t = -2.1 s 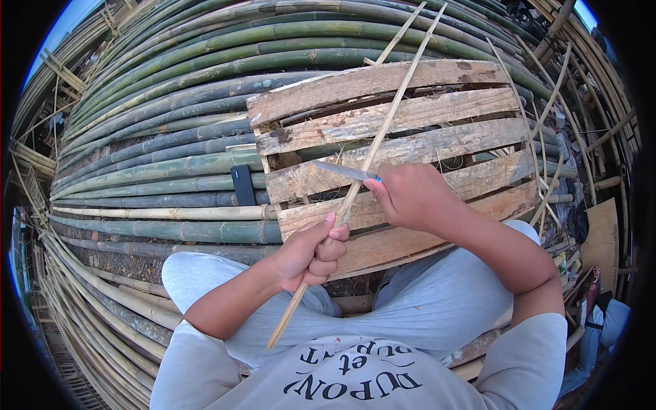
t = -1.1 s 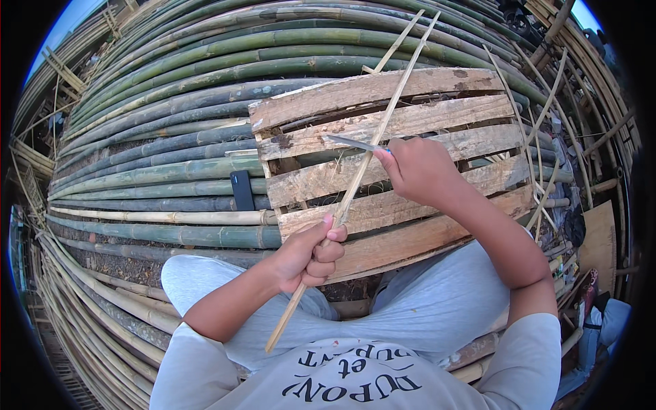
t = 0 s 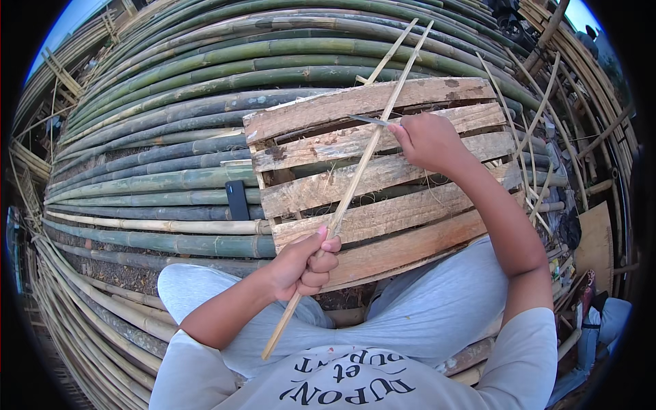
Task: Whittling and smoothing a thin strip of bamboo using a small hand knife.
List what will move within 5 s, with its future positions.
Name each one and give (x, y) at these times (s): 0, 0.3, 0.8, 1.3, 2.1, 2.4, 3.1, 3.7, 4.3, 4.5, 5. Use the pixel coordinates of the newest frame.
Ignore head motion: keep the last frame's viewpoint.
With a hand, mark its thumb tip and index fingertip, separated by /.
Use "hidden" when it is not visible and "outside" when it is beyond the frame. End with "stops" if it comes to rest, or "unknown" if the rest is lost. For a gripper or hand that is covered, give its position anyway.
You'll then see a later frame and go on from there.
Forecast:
long thin bamboo strip: (352, 191) (350, 192) (347, 193) (344, 194) (350, 198) (344, 198) (353, 193) (348, 197) (350, 199) (342, 203) (346, 198)
small knife with blue handle: (381, 123) (395, 111) (386, 114) (384, 117) (346, 216) (361, 172) (339, 204) (362, 159) (342, 212) (344, 198) (367, 154)
right hand: (386, 132)/(404, 145) (396, 117)/(415, 129) (398, 115)/(419, 126) (393, 114)/(414, 122) (357, 222)/(376, 218) (368, 181)/(388, 181) (349, 211)/(371, 212) (374, 164)/(394, 178) (354, 218)/(375, 221) (355, 202)/(378, 205) (376, 162)/(394, 175)

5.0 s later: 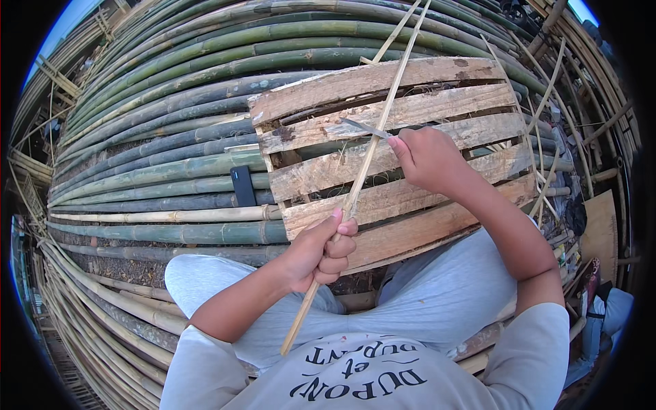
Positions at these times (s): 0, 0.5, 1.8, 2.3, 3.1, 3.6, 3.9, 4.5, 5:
small knife with blue handle: (380, 133) (362, 169) (404, 98) (403, 94) (375, 137) (368, 172) (367, 163) (376, 135) (366, 170)
right hand: (390, 141)/(408, 155) (378, 163)/(399, 177) (409, 104)/(425, 124) (412, 97)/(426, 117) (387, 141)/(407, 158) (382, 172)/(402, 181) (380, 163)/(395, 171) (388, 139)/(405, 150) (382, 164)/(403, 173)

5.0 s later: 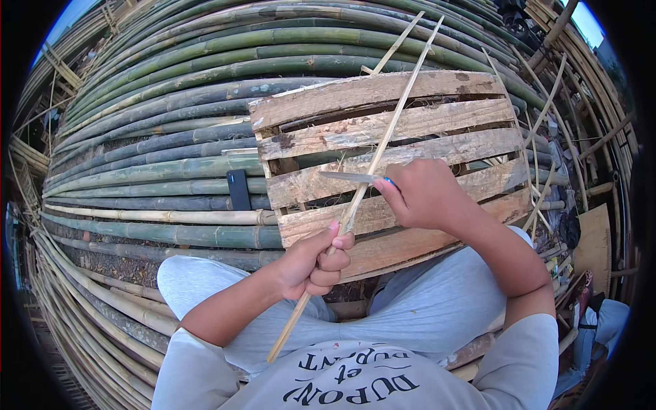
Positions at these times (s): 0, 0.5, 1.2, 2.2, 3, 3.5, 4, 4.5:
small knife with blue handle: (367, 178) (389, 141) (381, 153) (394, 123) (364, 187) (373, 174) (394, 136) (374, 157)
right hand: (384, 174)/(404, 184) (395, 158)/(410, 170) (394, 160)/(411, 169) (406, 126)/(420, 145) (386, 181)/(408, 197) (385, 185)/(407, 199) (402, 142)/(420, 164) (393, 151)/(414, 167)

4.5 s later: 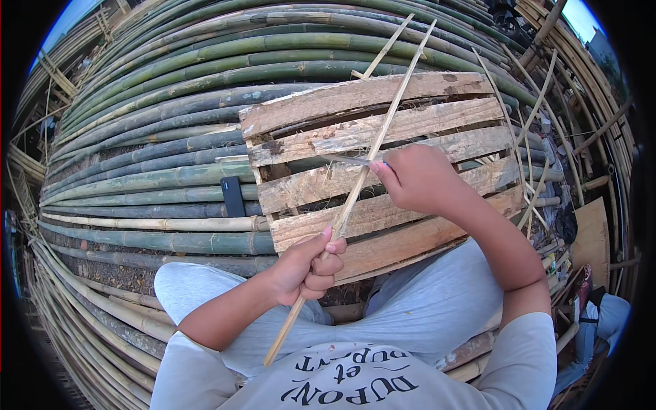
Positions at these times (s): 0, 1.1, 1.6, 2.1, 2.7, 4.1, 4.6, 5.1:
long thin bamboo strip: (355, 193) hidden (355, 196) (352, 193) (344, 189) (342, 196) (344, 194) (347, 194)
small knife with blue handle: (362, 162) (409, 98) (379, 134) (347, 207) (344, 196) (353, 177) (386, 123) (390, 116)
right hand: (380, 156)/(402, 171) (420, 102)/(433, 121) (389, 137)/(405, 154) (365, 196)/(386, 207) (356, 201)/(376, 198) (362, 183)/(382, 190) (387, 133)/(404, 148) (400, 123)/(414, 140)

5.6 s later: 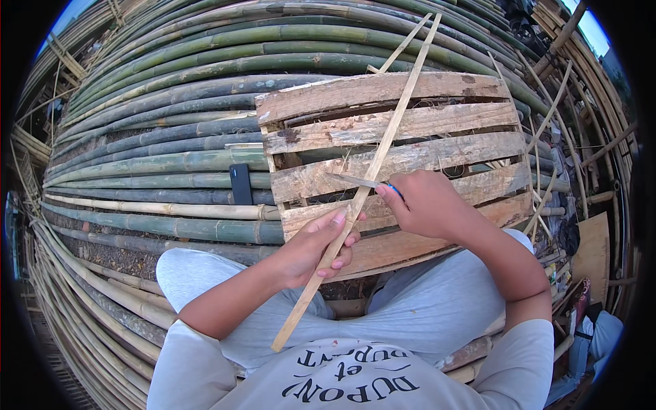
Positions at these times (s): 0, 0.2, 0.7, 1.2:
small knife with blue handle: (371, 184) (368, 187) (379, 184) (377, 207)
left hand: (340, 206)/(367, 217) (335, 208)/(360, 225) (337, 212)/(354, 236) (339, 213)/(350, 235)
right hand: (381, 190)/(403, 202) (379, 193)/(401, 203) (360, 218)/(361, 201) (350, 228)/(348, 210)

